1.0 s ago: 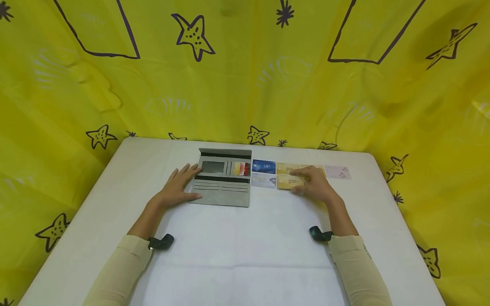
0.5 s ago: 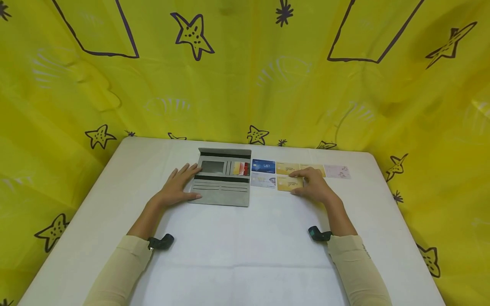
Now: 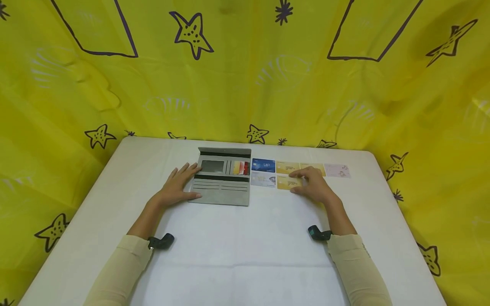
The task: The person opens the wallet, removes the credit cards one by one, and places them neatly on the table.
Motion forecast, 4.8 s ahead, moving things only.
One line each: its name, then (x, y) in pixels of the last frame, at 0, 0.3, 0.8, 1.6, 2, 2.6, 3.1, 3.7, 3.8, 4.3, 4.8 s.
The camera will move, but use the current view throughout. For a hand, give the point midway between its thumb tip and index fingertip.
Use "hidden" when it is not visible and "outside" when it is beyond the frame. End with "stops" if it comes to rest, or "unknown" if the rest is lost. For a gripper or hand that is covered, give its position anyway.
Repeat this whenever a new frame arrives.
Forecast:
right hand: (294, 184) (295, 183) (294, 183) (294, 182) (278, 166) (248, 166) (240, 166) stops

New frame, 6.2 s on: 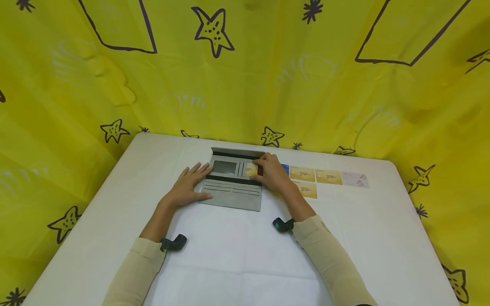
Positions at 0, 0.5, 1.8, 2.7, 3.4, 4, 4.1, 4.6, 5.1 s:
gold VIP card: (252, 170) (254, 170) (257, 171) (262, 161) (279, 164) (289, 166) (290, 166) (297, 169) (307, 172)
right hand: (255, 169) (257, 169) (262, 171) (268, 164) (286, 169) (297, 170) (298, 170) (306, 172) (316, 176)

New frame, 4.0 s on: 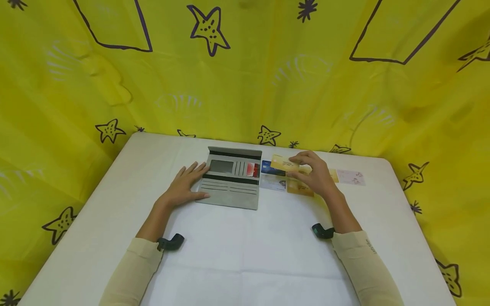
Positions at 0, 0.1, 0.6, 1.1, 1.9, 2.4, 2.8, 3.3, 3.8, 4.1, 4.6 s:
gold VIP card: (286, 164) (287, 164) (294, 168) (303, 171) (324, 177) (334, 181) (336, 184) (337, 187) (333, 189) (331, 189) (329, 190)
right hand: (293, 168) (295, 168) (302, 171) (312, 174) (332, 181) (342, 185) (346, 188) (346, 191) (343, 192) (341, 193) (338, 194)

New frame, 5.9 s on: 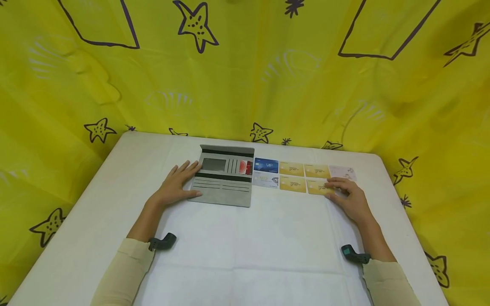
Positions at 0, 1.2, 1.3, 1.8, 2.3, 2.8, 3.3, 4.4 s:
right hand: (330, 190) (330, 190) (330, 190) (331, 187) (323, 186) (306, 182) (288, 178) (259, 167)

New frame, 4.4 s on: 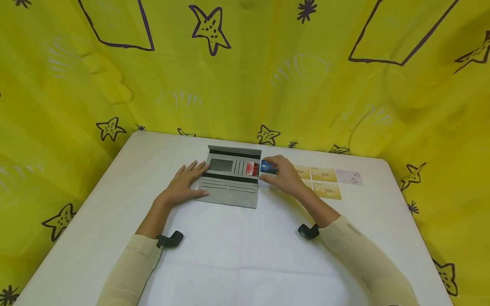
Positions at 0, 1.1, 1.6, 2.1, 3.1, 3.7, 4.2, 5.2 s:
right hand: (266, 169) (251, 167) (251, 167) (251, 167) (253, 169) (253, 169) stops

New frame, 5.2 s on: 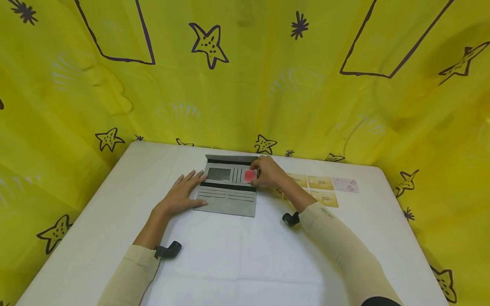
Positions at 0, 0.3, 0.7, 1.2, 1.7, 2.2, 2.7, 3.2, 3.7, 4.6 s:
white card with pink-red spots: (251, 176) (253, 175) (257, 175) (261, 172) (268, 171) (276, 174) (284, 176) (296, 179) (305, 180) (316, 184)
right hand: (254, 177) (258, 176) (264, 176) (271, 174) (277, 174) (285, 177) (294, 180) (306, 182) (316, 184) (329, 188)

